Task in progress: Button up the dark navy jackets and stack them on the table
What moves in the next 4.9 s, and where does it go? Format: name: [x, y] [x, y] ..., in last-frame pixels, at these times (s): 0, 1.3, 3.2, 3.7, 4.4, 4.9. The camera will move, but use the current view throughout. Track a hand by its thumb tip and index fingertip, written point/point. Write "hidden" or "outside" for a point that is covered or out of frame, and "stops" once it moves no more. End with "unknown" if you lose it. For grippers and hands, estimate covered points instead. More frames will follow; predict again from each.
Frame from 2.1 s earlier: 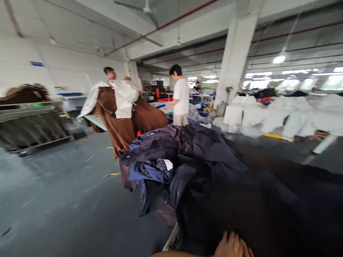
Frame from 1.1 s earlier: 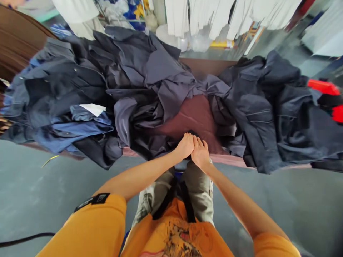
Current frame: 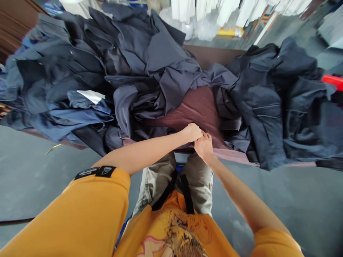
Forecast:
dark navy snap-button jacket: [153, 107] [153, 108] [191, 142] hidden outside [184, 179]
left hand: [198, 135]/[196, 136] [194, 136]/[196, 132] [174, 157]/[173, 155] unknown
right hand: [197, 138]/[195, 133] [195, 141]/[194, 131] [200, 175]/[196, 176] unknown

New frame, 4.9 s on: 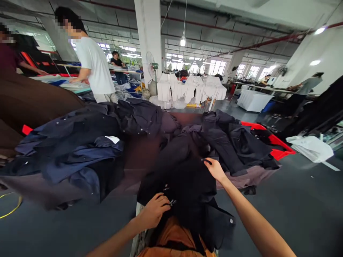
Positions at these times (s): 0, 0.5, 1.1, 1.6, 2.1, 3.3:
dark navy snap-button jacket: [182, 186] [182, 184] [200, 191] [182, 187] [182, 191] [185, 188]
left hand: [162, 211]/[170, 208] [146, 214]/[152, 209] [175, 183]/[170, 195] [170, 186]/[169, 184] [162, 209]/[155, 214] [174, 182]/[174, 186]
right hand: [204, 161]/[203, 164] [203, 163]/[203, 168] [212, 149]/[216, 158] [185, 172]/[190, 183] [184, 176]/[181, 184] [176, 199]/[172, 184]

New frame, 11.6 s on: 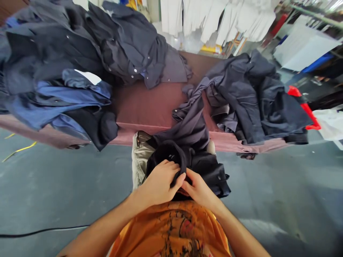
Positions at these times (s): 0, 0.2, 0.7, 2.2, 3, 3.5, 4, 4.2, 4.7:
dark navy snap-button jacket: [188, 157] [188, 155] [190, 159] [189, 155] [192, 174] [186, 162] stops
left hand: [184, 174]/[183, 177] [184, 172]/[184, 169] [180, 160]/[179, 165] [180, 164]/[182, 163] [173, 199]/[179, 174] [174, 185]/[179, 180] [180, 185]/[184, 179] [182, 186]/[184, 175] [179, 182]/[177, 169]
right hand: [178, 179]/[178, 180] [180, 174]/[185, 180] [190, 185]/[185, 184] [182, 168]/[179, 158] [188, 209]/[189, 185] [179, 188]/[173, 174] [181, 191]/[179, 173] [180, 190]/[177, 173] [177, 189]/[174, 171]

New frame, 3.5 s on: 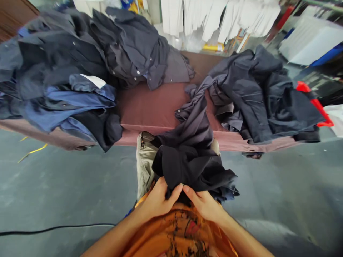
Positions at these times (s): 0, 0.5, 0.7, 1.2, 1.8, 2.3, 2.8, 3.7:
dark navy snap-button jacket: [190, 163] [190, 163] [191, 163] [191, 161] [190, 159] [188, 159] [188, 160] [185, 158]
left hand: [179, 185]/[184, 180] [186, 186]/[189, 179] [187, 186]/[189, 176] [184, 183]/[182, 169] [184, 177]/[184, 165] [184, 176]/[186, 165] [183, 178]/[183, 164] [180, 171]/[184, 165]
right hand: [184, 188]/[178, 174] [186, 192]/[184, 173] [186, 191]/[182, 174] [183, 190]/[179, 171] [181, 186]/[180, 167] [182, 185]/[180, 167] [181, 188]/[180, 170] [178, 178]/[177, 164]

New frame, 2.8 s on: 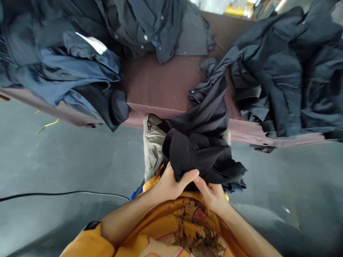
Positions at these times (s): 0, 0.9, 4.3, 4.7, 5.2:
dark navy snap-button jacket: [203, 150] [199, 147] [214, 65] [198, 78] [192, 76]
left hand: [197, 169]/[196, 153] [194, 161]/[198, 155] [172, 56]/[176, 51] [156, 82]/[158, 80] [154, 67]/[159, 71]
right hand: [192, 178]/[191, 159] [190, 168]/[188, 152] [265, 68]/[274, 70] [204, 85]/[203, 89] [194, 99]/[197, 102]

